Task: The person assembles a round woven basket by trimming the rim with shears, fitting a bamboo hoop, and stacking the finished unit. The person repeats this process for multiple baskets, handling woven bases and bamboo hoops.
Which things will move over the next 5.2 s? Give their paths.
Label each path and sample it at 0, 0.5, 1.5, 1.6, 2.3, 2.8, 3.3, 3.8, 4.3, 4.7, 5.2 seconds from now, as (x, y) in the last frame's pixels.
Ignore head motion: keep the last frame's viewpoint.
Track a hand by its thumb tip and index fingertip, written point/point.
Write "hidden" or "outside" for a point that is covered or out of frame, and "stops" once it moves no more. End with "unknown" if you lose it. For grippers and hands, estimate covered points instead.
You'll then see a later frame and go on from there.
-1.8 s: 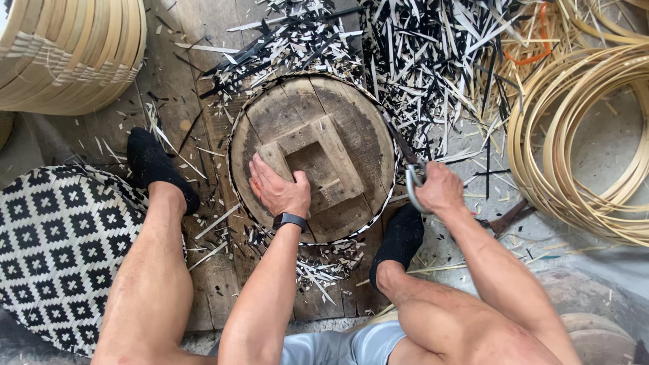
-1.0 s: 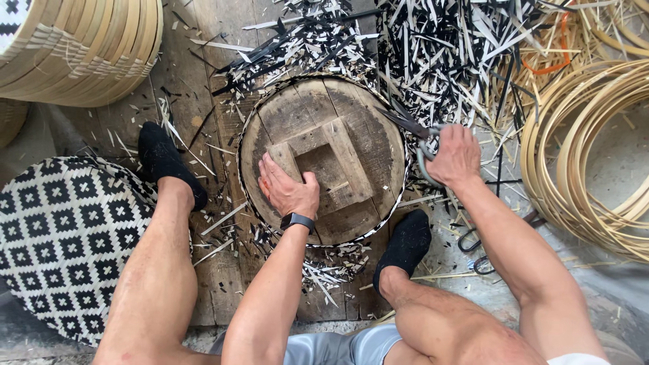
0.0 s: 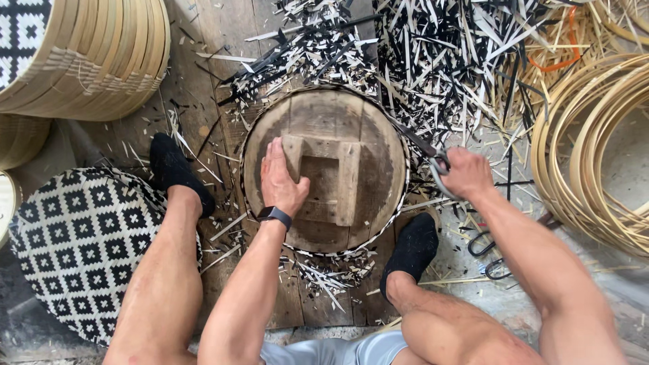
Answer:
large shears with grey handles: (432, 155) (418, 138) (421, 131) (411, 120) (406, 142) (400, 127) (405, 131) (395, 118) (416, 162) (428, 164) (417, 138)
left hand: (300, 178)/(274, 138) (299, 177)/(273, 139) (307, 195)/(256, 197) (310, 195)/(259, 194) (299, 192)/(254, 170) (300, 194)/(256, 165) (299, 185)/(266, 148) (299, 185)/(269, 144) (296, 193)/(257, 190) (295, 195)/(263, 188) (302, 196)/(264, 187)
right hand: (437, 163)/(450, 164) (420, 147)/(436, 144) (426, 140)/(442, 140) (413, 135)/(434, 121) (413, 151)/(429, 147) (410, 136)/(426, 131) (420, 145)/(429, 131) (406, 134)/(423, 126) (417, 178)/(436, 164) (429, 171)/(446, 172) (419, 149)/(441, 147)

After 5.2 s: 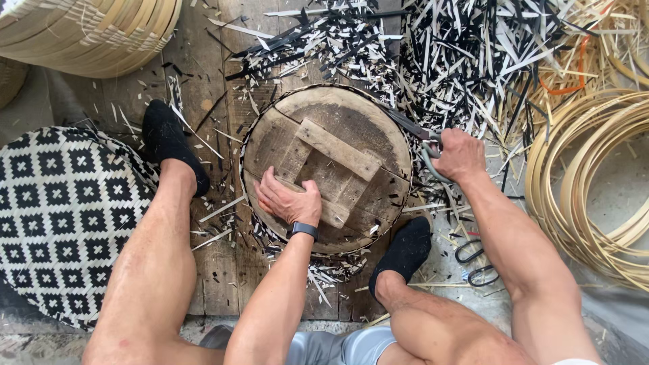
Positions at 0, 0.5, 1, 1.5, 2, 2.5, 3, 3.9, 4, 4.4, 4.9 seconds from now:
large shears with grey handles: (424, 137) (436, 150) (402, 121) (424, 145) (428, 168) (421, 144) (420, 159) (412, 134) (422, 148) (413, 142) (403, 117)
round wooden mold with handle: (328, 169) (319, 167) (317, 164) (322, 167) (315, 168) (318, 165) (311, 164) (318, 167) (315, 167) (320, 171) (323, 171)
black-and-white woven basket with bamboo rim: (328, 169) (319, 167) (317, 164) (322, 167) (315, 168) (318, 165) (311, 164) (318, 167) (315, 167) (320, 171) (323, 171)
left hand: (305, 181)/(268, 167) (294, 176)/(263, 151) (305, 186)/(252, 169) (304, 180)/(263, 151) (297, 172)/(273, 132) (301, 170)/(276, 131) (299, 166)/(278, 122) (304, 185)/(255, 170) (299, 184)/(254, 161) (301, 182)/(258, 157) (302, 183)/(263, 153)
right hand: (425, 148)/(446, 148) (442, 160)/(454, 166) (411, 136)/(426, 134) (423, 160)/(441, 145) (428, 178)/(441, 176) (426, 154)/(439, 154) (426, 166)/(434, 166) (422, 145)/(434, 148) (431, 155)/(442, 160) (416, 154)/(433, 155) (409, 134)/(425, 131)

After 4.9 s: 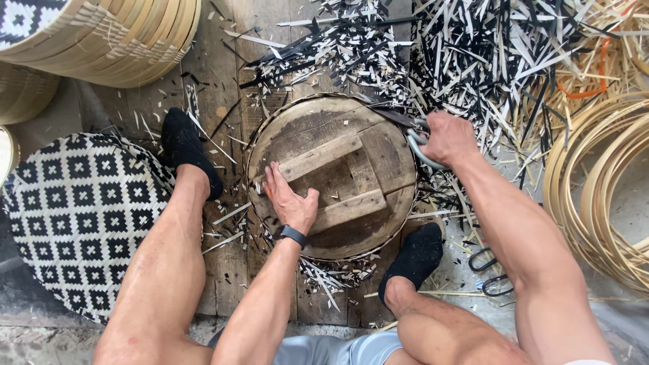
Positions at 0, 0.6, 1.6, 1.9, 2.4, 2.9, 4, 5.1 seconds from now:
large shears with grey handles: (413, 124) (417, 135) (406, 134) (395, 117) (392, 111) (424, 85) (455, 132) (448, 148)
left hand: (310, 189)/(272, 159) (310, 186)/(282, 149) (313, 182)/(305, 140) (313, 181)/(304, 139) (313, 179)/(304, 137) (316, 177)/(306, 138) (321, 162)/(315, 128) (389, 129)/(380, 118)
right hand: (419, 141)/(435, 138) (429, 144)/(441, 146) (419, 146)/(431, 143) (404, 136)/(419, 113) (409, 113)/(419, 107) (424, 89)/(435, 97) (449, 155)/(470, 150) (403, 182)/(411, 183)

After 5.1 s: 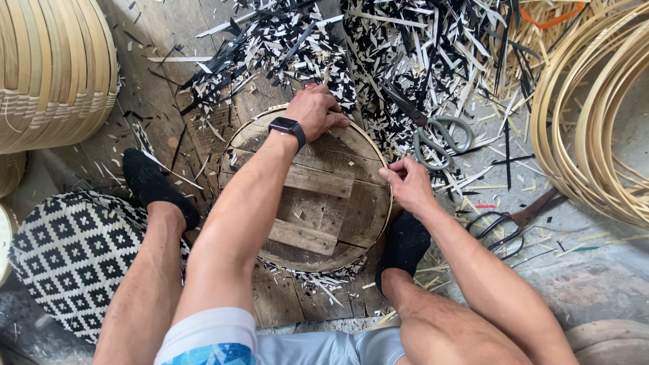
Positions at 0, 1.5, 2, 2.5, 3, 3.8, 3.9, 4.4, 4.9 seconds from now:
round wooden mold with handle: (306, 189) (305, 187) (308, 182) (305, 151) (295, 146) (281, 176) (265, 186) (286, 209) (301, 179)
black-and-white woven basket with bamboo rim: (306, 189) (305, 187) (308, 182) (305, 151) (295, 146) (288, 166) (269, 184) (229, 210) (182, 252)
left hand: (348, 123)/(337, 111) (228, 159)/(223, 158) (230, 199)/(233, 200) (234, 184)/(231, 185) (311, 227)/(308, 229) (258, 237)/(268, 233) (232, 253)/(237, 246) (172, 275)/(161, 201) (182, 232)/(180, 162)
right hand: (380, 173)/(391, 171) (392, 194)/(396, 190) (393, 192)/(397, 187) (400, 158)/(402, 145) (381, 176)/(386, 175) (272, 220)/(269, 178) (260, 206)/(262, 170) (292, 198)/(290, 164) (314, 185)/(307, 158)

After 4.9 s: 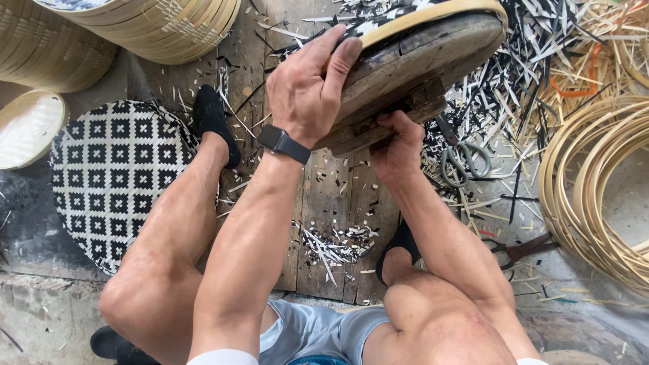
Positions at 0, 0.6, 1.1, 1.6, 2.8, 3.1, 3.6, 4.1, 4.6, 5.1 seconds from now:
round wooden mold with handle: (406, 81) (436, 190) (377, 133) hidden hidden hidden hidden hidden hidden hidden
black-and-white woven basket with bamboo rim: (390, 30) (338, 51) (295, 61) (354, 97) (370, 110) (372, 113) (376, 112) (373, 114) (365, 122) (366, 127)
left hand: (356, 55)/(346, 35) (259, 22)/(254, 11) (178, 39)/(204, 60) (258, 112)/(275, 109) (270, 127)/(267, 120) (272, 127)/(265, 122) (268, 124)/(262, 122) (258, 122)/(255, 120) (285, 143)/(263, 131) (273, 120)/(267, 101)
right hand: (386, 122)/(385, 102) (458, 158)/(438, 148) (429, 158)/(398, 153) (405, 181)/(402, 190) (426, 174)/(439, 164) (420, 179)/(436, 170) (425, 179)/(441, 170) (422, 186)/(433, 181) (461, 170)/(462, 170) (439, 69)/(445, 69)

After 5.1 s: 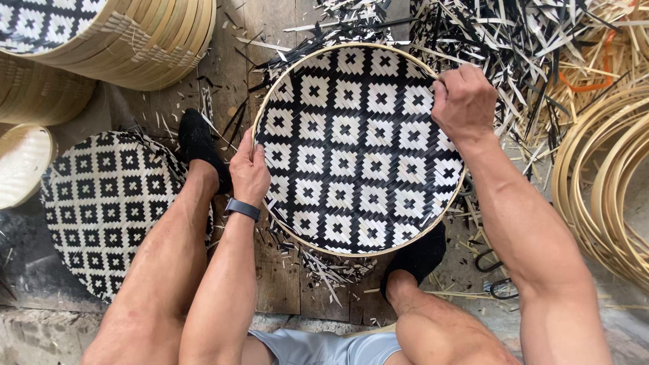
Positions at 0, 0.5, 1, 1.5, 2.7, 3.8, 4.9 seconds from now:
black-and-white woven basket with bamboo rim: (359, 149) (359, 137) (361, 127) (359, 88) outside hidden hidden
round black-and-white woven mat: (122, 217) (122, 217) (122, 217) (122, 217) (122, 217) (121, 227) (354, 191)
left hand: (259, 146)/(251, 126) (263, 123)/(245, 104) (382, 236)/(399, 213) (286, 185)/(307, 169) (81, 22)/outside (206, 239)/(169, 224) (376, 295)/(380, 275)
right hand: (437, 83)/(443, 82) (519, 96)/(532, 89) (437, 206)/(440, 200) (430, 212)/(432, 207) (437, 211)/(438, 209) (385, 233)/(386, 239) (465, 183)/(458, 173)

